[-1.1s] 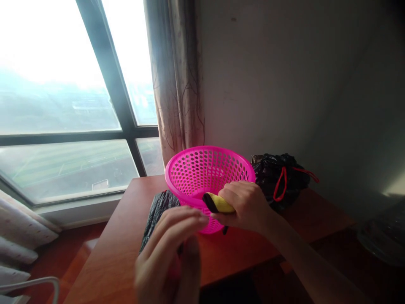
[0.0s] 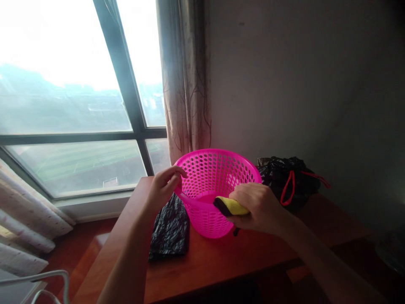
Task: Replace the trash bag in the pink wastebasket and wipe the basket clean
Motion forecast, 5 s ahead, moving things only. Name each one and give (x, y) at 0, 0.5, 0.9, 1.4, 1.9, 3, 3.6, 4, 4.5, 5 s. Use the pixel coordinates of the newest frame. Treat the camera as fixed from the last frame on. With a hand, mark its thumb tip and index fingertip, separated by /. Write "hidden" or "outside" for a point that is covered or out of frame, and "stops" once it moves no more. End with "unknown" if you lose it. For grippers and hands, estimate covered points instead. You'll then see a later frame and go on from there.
yellow cloth with black edging: (232, 207) (228, 204) (224, 206) (235, 205) (234, 210) (234, 206) stops
left hand: (182, 177)/(187, 179) (206, 205)/(213, 200) (204, 197)/(201, 209) (186, 174)/(185, 190) (178, 190)/(193, 186) (201, 205)/(192, 188) (202, 206)/(193, 188) (202, 207)/(193, 188) (203, 208)/(193, 187) (208, 227)/(205, 208)
right hand: (227, 215)/(235, 208) (222, 209)/(234, 205) (216, 214)/(230, 209) (228, 213)/(240, 206) (226, 214)/(240, 210) (227, 209)/(241, 207) stops

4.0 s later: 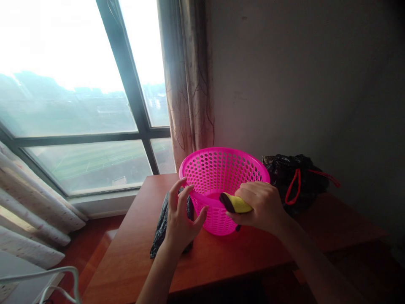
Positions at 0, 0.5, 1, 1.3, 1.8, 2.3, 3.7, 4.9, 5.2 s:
yellow cloth with black edging: (237, 203) (238, 204) (237, 203) (235, 202) (232, 203) (228, 203) (241, 200) (230, 201) (230, 203)
left hand: (205, 205)/(195, 187) (206, 206)/(195, 186) (210, 225)/(207, 206) (213, 224)/(206, 201) (213, 220)/(207, 200) (212, 227)/(202, 203) (198, 214)/(196, 201) (215, 226)/(214, 205) (217, 223)/(215, 205)
right hand: (227, 209)/(242, 206) (230, 208)/(243, 206) (228, 207)/(242, 205) (227, 207)/(241, 204) (223, 208)/(237, 205) (220, 208)/(234, 204) (235, 209)/(242, 201) (223, 211)/(229, 201) (224, 212)/(229, 202)

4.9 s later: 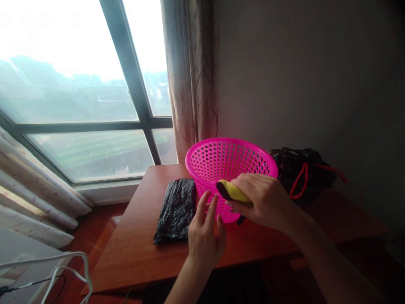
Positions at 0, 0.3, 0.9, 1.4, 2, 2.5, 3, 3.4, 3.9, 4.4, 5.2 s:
yellow cloth with black edging: (235, 193) (235, 194) (250, 197) (237, 197) (227, 201) (248, 200) (239, 204) (239, 201) (233, 203) (257, 199) (252, 197)
left hand: (218, 216)/(218, 196) (220, 214)/(218, 196) (201, 199)/(201, 188) (207, 203)/(211, 190) (206, 187)/(208, 200) (188, 167)/(193, 183) (223, 206)/(228, 206) (217, 198)/(220, 202) (214, 198)/(215, 206) (196, 168)/(192, 185) (179, 176)/(194, 170)
right hand: (227, 202)/(234, 193) (229, 204)/(234, 194) (243, 206)/(248, 197) (236, 203)/(238, 198) (219, 213)/(231, 204) (239, 211)/(248, 199) (243, 207)/(237, 203) (248, 209)/(233, 200) (225, 206)/(229, 200) (250, 203)/(250, 197) (253, 192)/(253, 199)

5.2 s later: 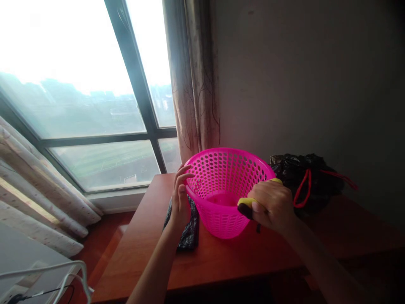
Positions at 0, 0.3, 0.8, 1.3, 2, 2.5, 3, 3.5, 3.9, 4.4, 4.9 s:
yellow cloth with black edging: (251, 206) (239, 206) (236, 211) (252, 210) (239, 208) (238, 206) (244, 205) (237, 207) (234, 205) stops
left hand: (181, 186)/(195, 179) (216, 209)/(223, 198) (205, 191)/(206, 208) (187, 169)/(189, 187) (220, 202)/(217, 215) (210, 189)/(204, 205) (191, 173)/(193, 188) (227, 215)/(229, 207) (215, 199)/(219, 209) stops
right hand: (251, 201)/(252, 207) (238, 200)/(248, 210) (232, 213)/(241, 216) (251, 207)/(252, 211) (234, 212)/(238, 212) (234, 213)/(234, 202) (239, 207)/(242, 203) (228, 211)/(238, 206) (227, 208)/(234, 204) (225, 207)/(236, 207) (226, 209)/(239, 208)

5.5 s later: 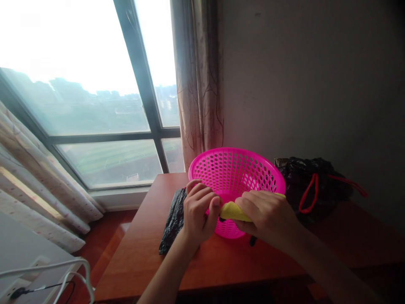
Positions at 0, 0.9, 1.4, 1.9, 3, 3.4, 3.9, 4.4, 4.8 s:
yellow cloth with black edging: (237, 211) (240, 212) (242, 213) (240, 213) (248, 207) (239, 207) (247, 214) (251, 210) (243, 218)
left hand: (216, 198)/(222, 211) (219, 199)/(223, 211) (216, 196)/(219, 211) (214, 191)/(213, 208) (204, 202)/(202, 179) (217, 211)/(225, 199) (198, 183)/(199, 200) (211, 194)/(214, 199) (222, 208)/(227, 217)
right hand: (232, 215)/(242, 212) (235, 216)/(245, 215) (239, 218)/(243, 212) (234, 218)/(239, 210) (241, 210)/(252, 206) (231, 213)/(243, 207) (242, 219)/(247, 208) (244, 214)/(254, 208) (235, 225)/(245, 214)

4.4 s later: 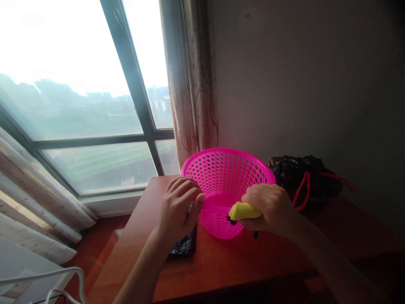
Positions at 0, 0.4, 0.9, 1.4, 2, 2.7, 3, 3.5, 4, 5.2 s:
pink perforated wastebasket: (227, 193) (227, 192) (226, 196) (229, 196) (224, 199) (224, 196) (227, 194) (225, 196) (230, 196) (225, 183)
yellow cloth with black edging: (245, 212) (237, 220) (249, 215) (235, 217) (253, 219) (239, 221) (253, 215) (261, 208) (241, 220) (267, 183)
left hand: (204, 197)/(208, 202) (215, 211)/(220, 220) (186, 181)/(188, 195) (228, 226)/(230, 215) (180, 179)/(182, 198) (221, 224)/(227, 225) (196, 192)/(194, 208) (185, 182)/(193, 186) (226, 235)/(238, 218) (212, 194)/(208, 195)
right hand: (238, 216)/(248, 209) (229, 228)/(239, 216) (242, 224)/(249, 211) (223, 226)/(232, 215) (248, 229)/(248, 214) (241, 228)/(229, 215) (257, 222)/(244, 212) (266, 217)/(249, 202) (242, 226)/(227, 209) (252, 195)/(272, 178)

